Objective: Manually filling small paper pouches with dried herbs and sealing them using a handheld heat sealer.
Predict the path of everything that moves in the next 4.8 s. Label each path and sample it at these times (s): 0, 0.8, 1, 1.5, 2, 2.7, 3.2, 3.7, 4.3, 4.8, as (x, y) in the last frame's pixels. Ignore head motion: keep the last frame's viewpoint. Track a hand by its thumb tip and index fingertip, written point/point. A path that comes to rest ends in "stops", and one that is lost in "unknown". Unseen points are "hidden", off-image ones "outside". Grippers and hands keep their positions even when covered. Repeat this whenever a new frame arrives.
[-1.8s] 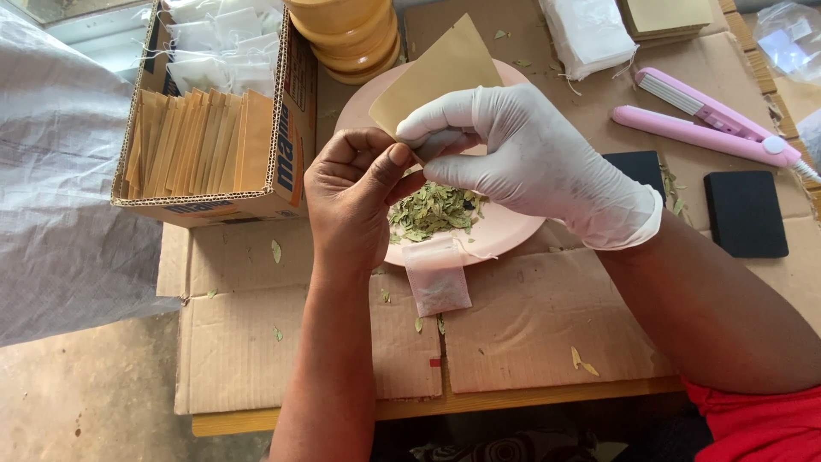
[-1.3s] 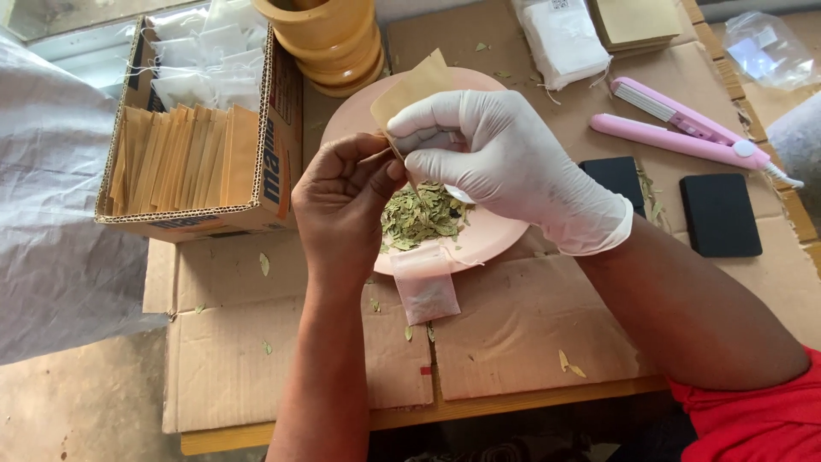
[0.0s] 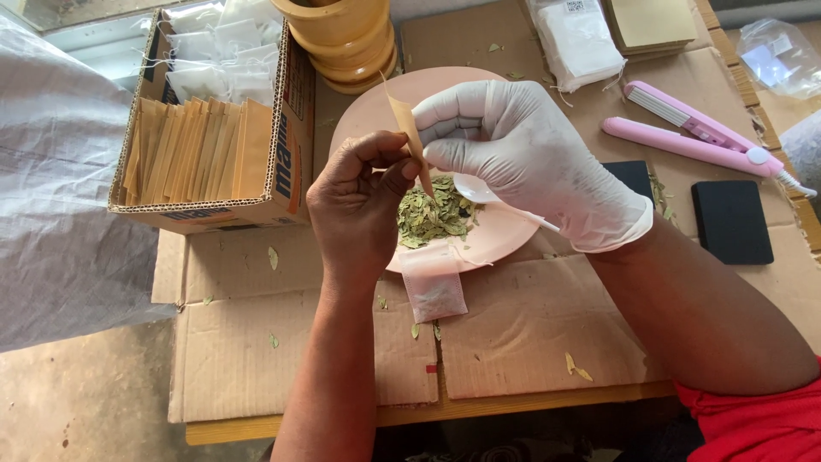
left hand: (416, 164)/(400, 141) (432, 176)/(407, 152) (431, 174)/(407, 151) (429, 172)/(411, 150) (426, 171)/(414, 152) (429, 172)/(413, 148) (424, 170)/(413, 148) (421, 168)/(414, 151) (422, 167)/(413, 154) (414, 164)/(412, 155)

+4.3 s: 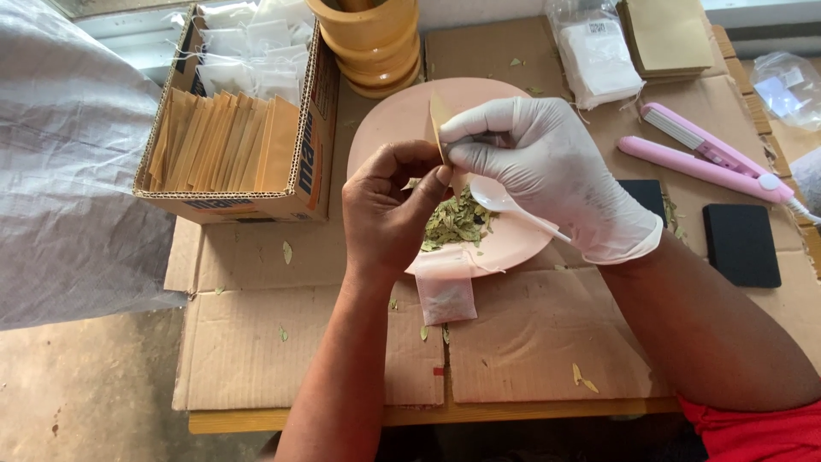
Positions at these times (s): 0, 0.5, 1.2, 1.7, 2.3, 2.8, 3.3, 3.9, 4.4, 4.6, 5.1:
tan kraft paper pouch: (437, 126) (434, 134) (434, 146) (426, 140) (396, 141) (391, 154) (411, 152) (419, 127) (422, 143) (429, 146) (429, 151)
left hand: (448, 170)/(440, 157) (441, 167)/(439, 157) (435, 169)/(433, 153) (433, 163)/(430, 152) (426, 169)/(428, 177) (423, 175)/(428, 177) (410, 176)/(412, 186) (458, 174)/(404, 100) (428, 179)/(398, 103) (437, 179)/(409, 105) (423, 158)/(399, 112)
right hand: (447, 154)/(440, 133) (443, 158)/(434, 139) (444, 161)/(435, 138) (442, 169)/(431, 140) (447, 161)/(425, 149) (458, 162)/(443, 168) (438, 182)/(424, 155) (467, 140)/(465, 160) (438, 167)/(423, 168) (436, 160)/(411, 154) (432, 175)/(424, 176)

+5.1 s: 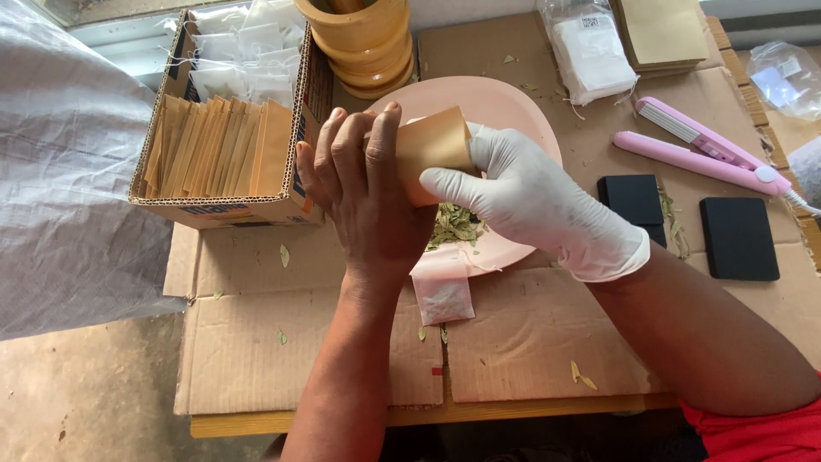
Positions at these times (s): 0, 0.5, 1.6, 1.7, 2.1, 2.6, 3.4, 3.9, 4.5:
tan kraft paper pouch: (423, 151) (424, 156) (415, 158) (409, 158) (405, 160) (412, 169) (411, 174) (415, 177) (406, 195)
left hand: (417, 158)/(391, 113) (430, 164)/(405, 112) (428, 162)/(401, 119) (436, 163)/(396, 120) (427, 170)/(394, 125) (445, 187)/(408, 126) (439, 200)/(421, 136) (414, 213)/(412, 124) (424, 206)/(427, 150)
right hand: (426, 175)/(419, 177) (422, 181)/(392, 150) (414, 193)/(390, 183) (416, 195)/(412, 202) (425, 186)/(410, 185) (443, 220)/(487, 204) (429, 187)/(433, 184) (442, 187)/(453, 208) (440, 191)/(427, 213)

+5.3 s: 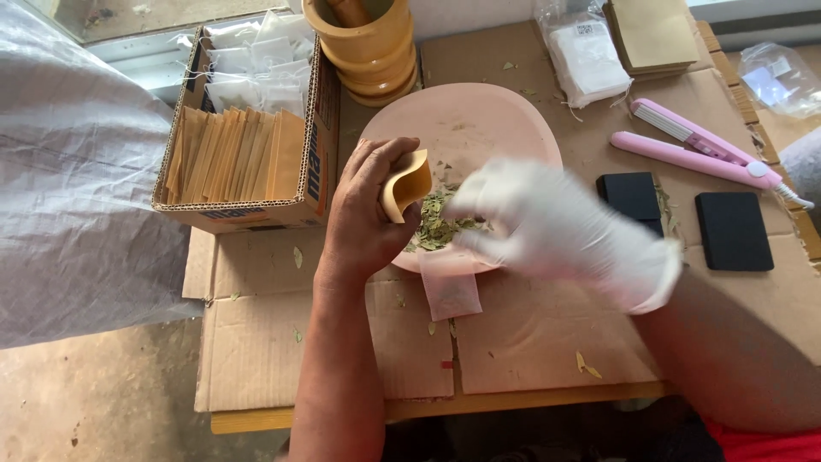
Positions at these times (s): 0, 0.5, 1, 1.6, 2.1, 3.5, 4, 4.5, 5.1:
tan kraft paper pouch: (403, 185) (409, 186) (409, 185) (410, 185) (422, 187) (448, 194) (452, 196) (459, 200) (460, 201)
white herb-filled tea bag: (450, 285) (450, 285) (451, 283) (469, 260) (495, 198) (503, 190) (500, 194) (497, 201) (495, 208)
left hand: (411, 204)/(417, 148) (418, 204)/(422, 148) (418, 206)/(422, 150) (419, 206)/(420, 144) (427, 204)/(429, 143) (441, 227)/(453, 144) (445, 226)/(457, 145) (450, 229)/(466, 148) (448, 232)/(470, 152)
right hand: (457, 241)/(446, 215) (453, 270)/(457, 252) (449, 283)/(449, 248) (469, 258)/(466, 250) (497, 181)/(511, 185) (500, 173)/(513, 167) (485, 185)/(506, 178) (479, 201)/(507, 191) (492, 190)/(517, 180)

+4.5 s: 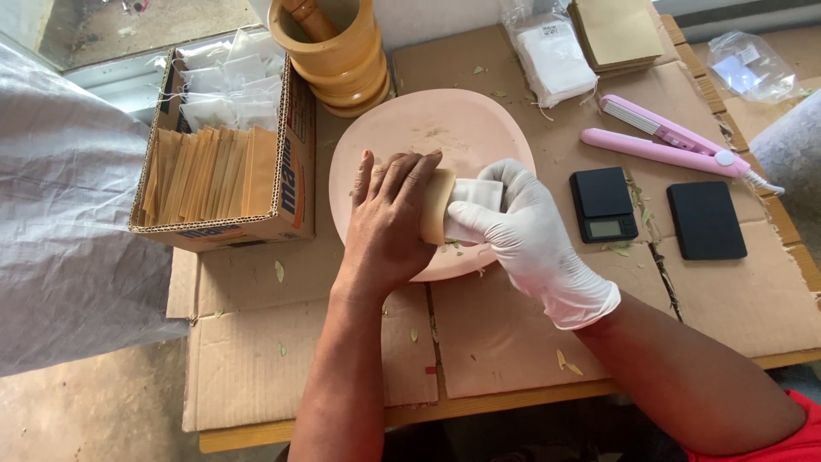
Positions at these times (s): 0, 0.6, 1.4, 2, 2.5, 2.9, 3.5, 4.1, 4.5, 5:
tan kraft paper pouch: (434, 205) (435, 207) (427, 217) (435, 234) (431, 181) (407, 208) stops
white herb-filled tea bag: (468, 205) (466, 212) (451, 235) (454, 247) hidden hidden hidden hidden hidden hidden
left hand: (428, 235)/(436, 155) (425, 238)/(441, 158) (445, 236)/(451, 178) (436, 255)/(472, 201) (353, 174)/(351, 141) (381, 183)/(379, 148) (370, 187)/(368, 150) (369, 181)/(378, 150) (365, 181)/(376, 154) (360, 182)/(377, 156)
right hand: (451, 206)/(478, 195) (463, 195)/(486, 183) (451, 229)/(445, 223) (449, 215)/(454, 234) (460, 200)/(477, 193) (442, 232)/(433, 209) (439, 233)/(419, 202) (437, 229)/(426, 206) (439, 234)/(426, 218) (434, 242)/(425, 230)

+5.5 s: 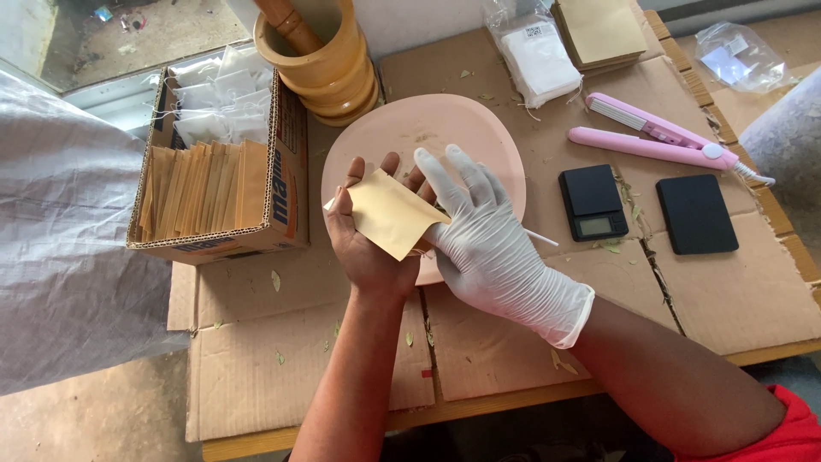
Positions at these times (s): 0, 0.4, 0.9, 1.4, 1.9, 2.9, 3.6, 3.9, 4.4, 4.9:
tan kraft paper pouch: (389, 213) (390, 213) (388, 212) (385, 212) (362, 208) (384, 211) (383, 211) (372, 208) (375, 209) (372, 200)
left hand: (346, 190)/(363, 165) (346, 189)/(366, 163) (345, 190)/(364, 165) (336, 188)/(356, 164) (305, 191)/(330, 166) (331, 188)/(354, 166) (328, 188)/(352, 167) (318, 190)/(344, 170) (317, 190)/(345, 170) (323, 191)/(326, 161)
right hand: (435, 235)/(415, 224) (435, 231)/(414, 201) (434, 235)/(417, 224) (434, 242)/(412, 232) (413, 245)/(401, 230) (426, 224)/(419, 233) (400, 259)/(408, 228) (419, 244)/(410, 223) (404, 260)/(400, 230) (432, 230)/(421, 214)

